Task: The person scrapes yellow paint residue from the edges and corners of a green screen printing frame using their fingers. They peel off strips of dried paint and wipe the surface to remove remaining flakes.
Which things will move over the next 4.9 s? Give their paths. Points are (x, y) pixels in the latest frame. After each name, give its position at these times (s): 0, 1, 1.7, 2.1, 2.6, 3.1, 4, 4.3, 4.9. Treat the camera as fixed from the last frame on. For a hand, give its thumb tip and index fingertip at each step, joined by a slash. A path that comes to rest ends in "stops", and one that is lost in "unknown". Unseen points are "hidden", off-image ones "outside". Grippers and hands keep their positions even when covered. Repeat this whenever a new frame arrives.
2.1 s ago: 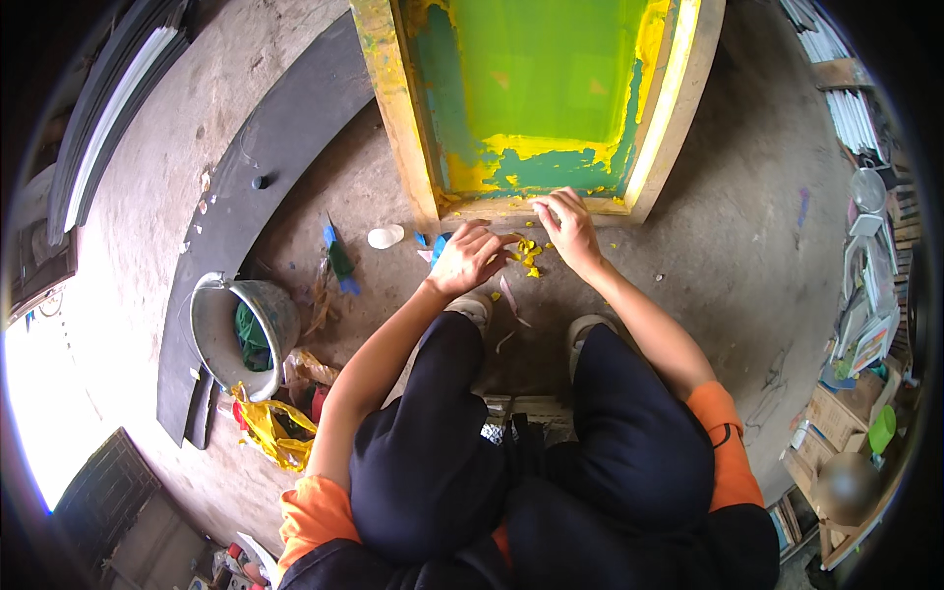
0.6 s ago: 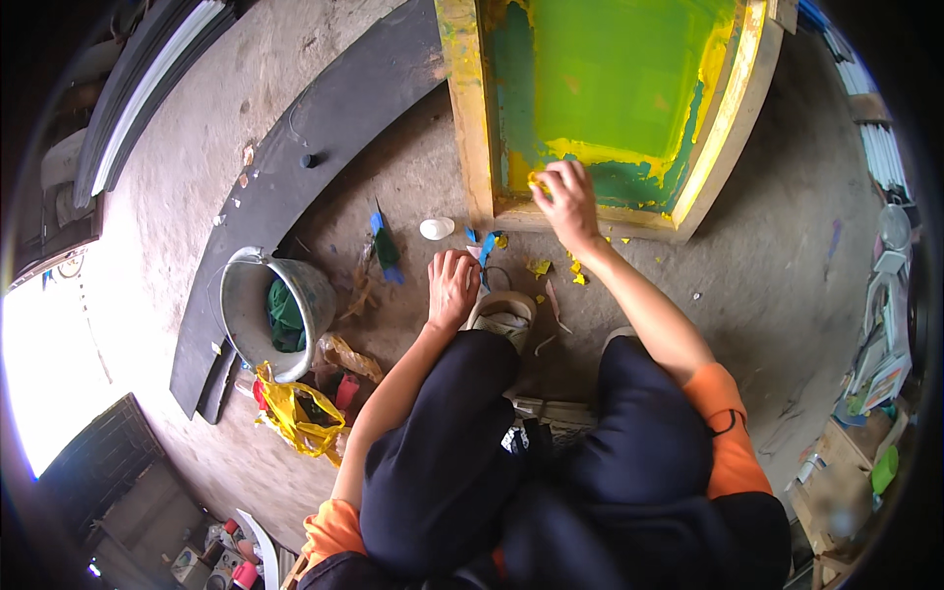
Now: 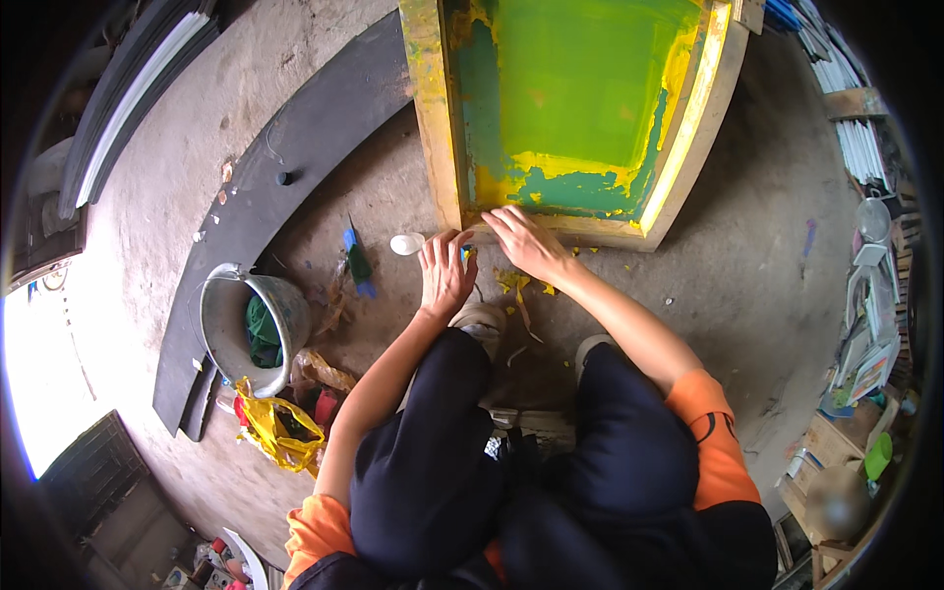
left hand: (471, 261)/(469, 235) (476, 258)/(472, 229) (496, 229)/(496, 181) unknown
right hand: (498, 237)/(488, 215) (558, 233)/(551, 223) (540, 162)/(544, 154) (559, 148)/(565, 142) (560, 149)/(567, 145) (538, 192)/(541, 182) (524, 208)/(510, 201) (515, 208)/(505, 204) (489, 167)/(489, 161)

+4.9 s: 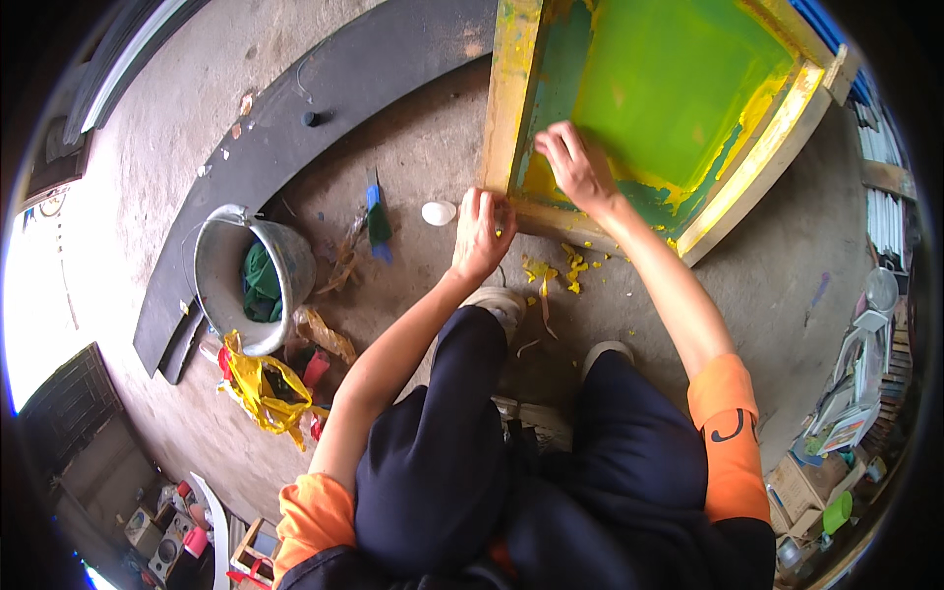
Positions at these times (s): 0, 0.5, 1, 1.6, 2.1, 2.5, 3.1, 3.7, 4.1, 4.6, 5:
right hand: (545, 149)/(546, 143) (564, 193)/(546, 176) (549, 176)/(551, 165) (559, 172)/(556, 163) (558, 176)/(562, 167) (550, 165)/(558, 160) (558, 178)/(557, 169) (554, 186)/(551, 160) (550, 184)/(546, 162) (558, 178)/(557, 162) (551, 164)/(555, 156)

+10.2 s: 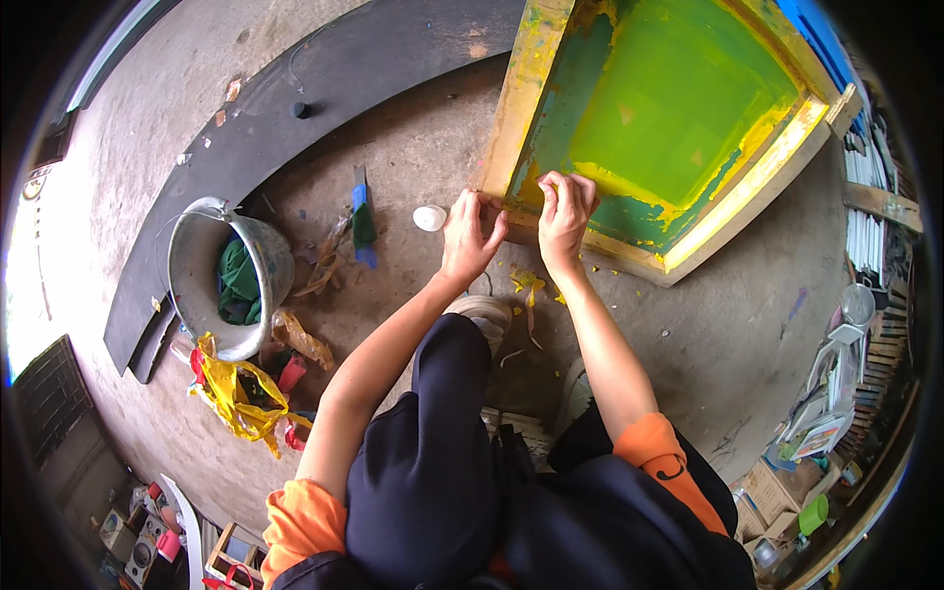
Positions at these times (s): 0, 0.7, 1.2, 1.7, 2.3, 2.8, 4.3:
left hand: (504, 217)/(491, 206) (501, 216)/(489, 206) (502, 217)/(490, 207) (504, 216)/(490, 205) (504, 215)/(491, 204) (505, 216)/(492, 205) (551, 216)/(534, 192)
right hand: (538, 188)/(541, 181) (564, 218)/(558, 192) (552, 199)/(556, 189) (550, 189)/(553, 185) (547, 193)/(550, 184) (541, 193)/(544, 190) (672, 278)/(680, 278)

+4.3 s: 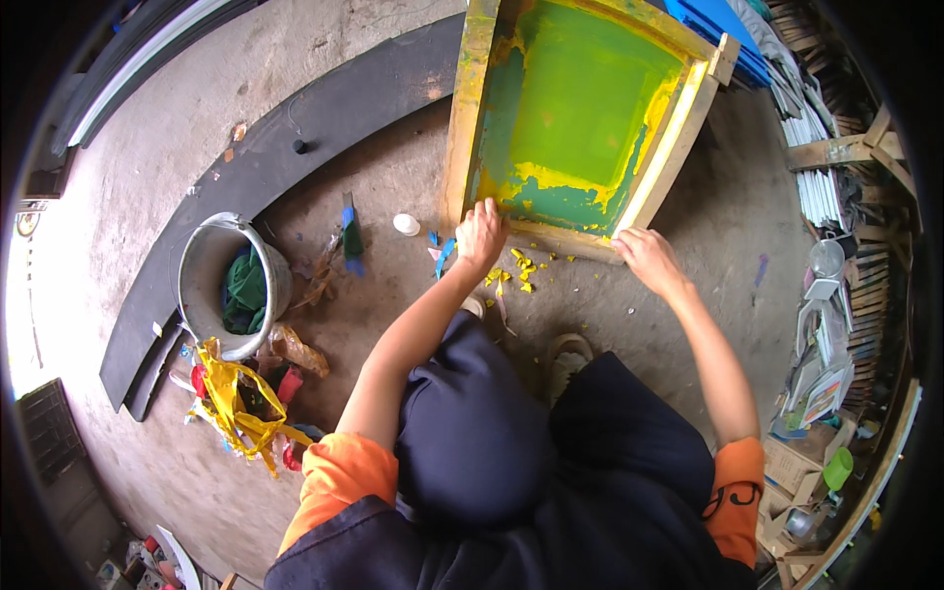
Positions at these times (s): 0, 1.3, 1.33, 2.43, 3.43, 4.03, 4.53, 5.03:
left hand: (506, 221)/(489, 204) (481, 214)/(468, 213) (481, 213)/(467, 213) (484, 211)/(472, 208) (489, 232)/(490, 214) (501, 218)/(491, 205) (496, 200)/(492, 194) (490, 227)/(499, 211)
right hand: (614, 245)/(623, 246) (528, 231)/(528, 236) (528, 231)/(528, 236) (522, 239)/(525, 231) stops

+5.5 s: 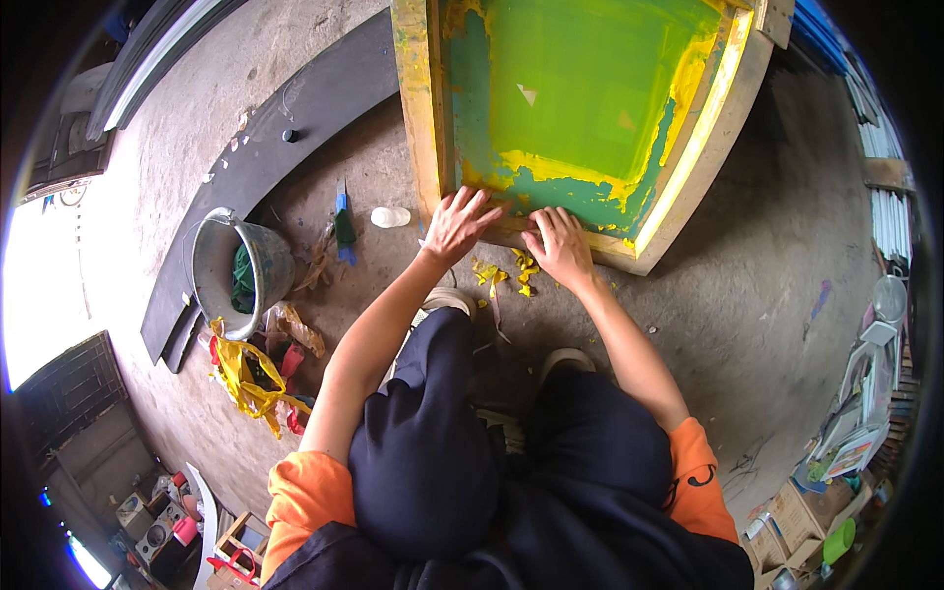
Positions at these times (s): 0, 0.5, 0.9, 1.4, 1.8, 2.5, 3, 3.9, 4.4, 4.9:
left hand: (484, 221)/(505, 204) (476, 220)/(504, 206) (478, 220)/(501, 204) (495, 211)/(506, 199) (492, 212)/(511, 199) (488, 214)/(505, 200) (476, 225)/(492, 210) (518, 261)/(529, 218) (467, 256)/(469, 240) (440, 261)/(441, 249)
right hand: (526, 234)/(536, 223) (525, 234)/(533, 225) (524, 234)/(533, 223) (523, 235)/(533, 217) (524, 235)/(533, 218) (524, 235)/(533, 219) (522, 234)/(531, 220) (550, 253)/(569, 229) (545, 240)/(561, 220) (509, 245)/(501, 217)

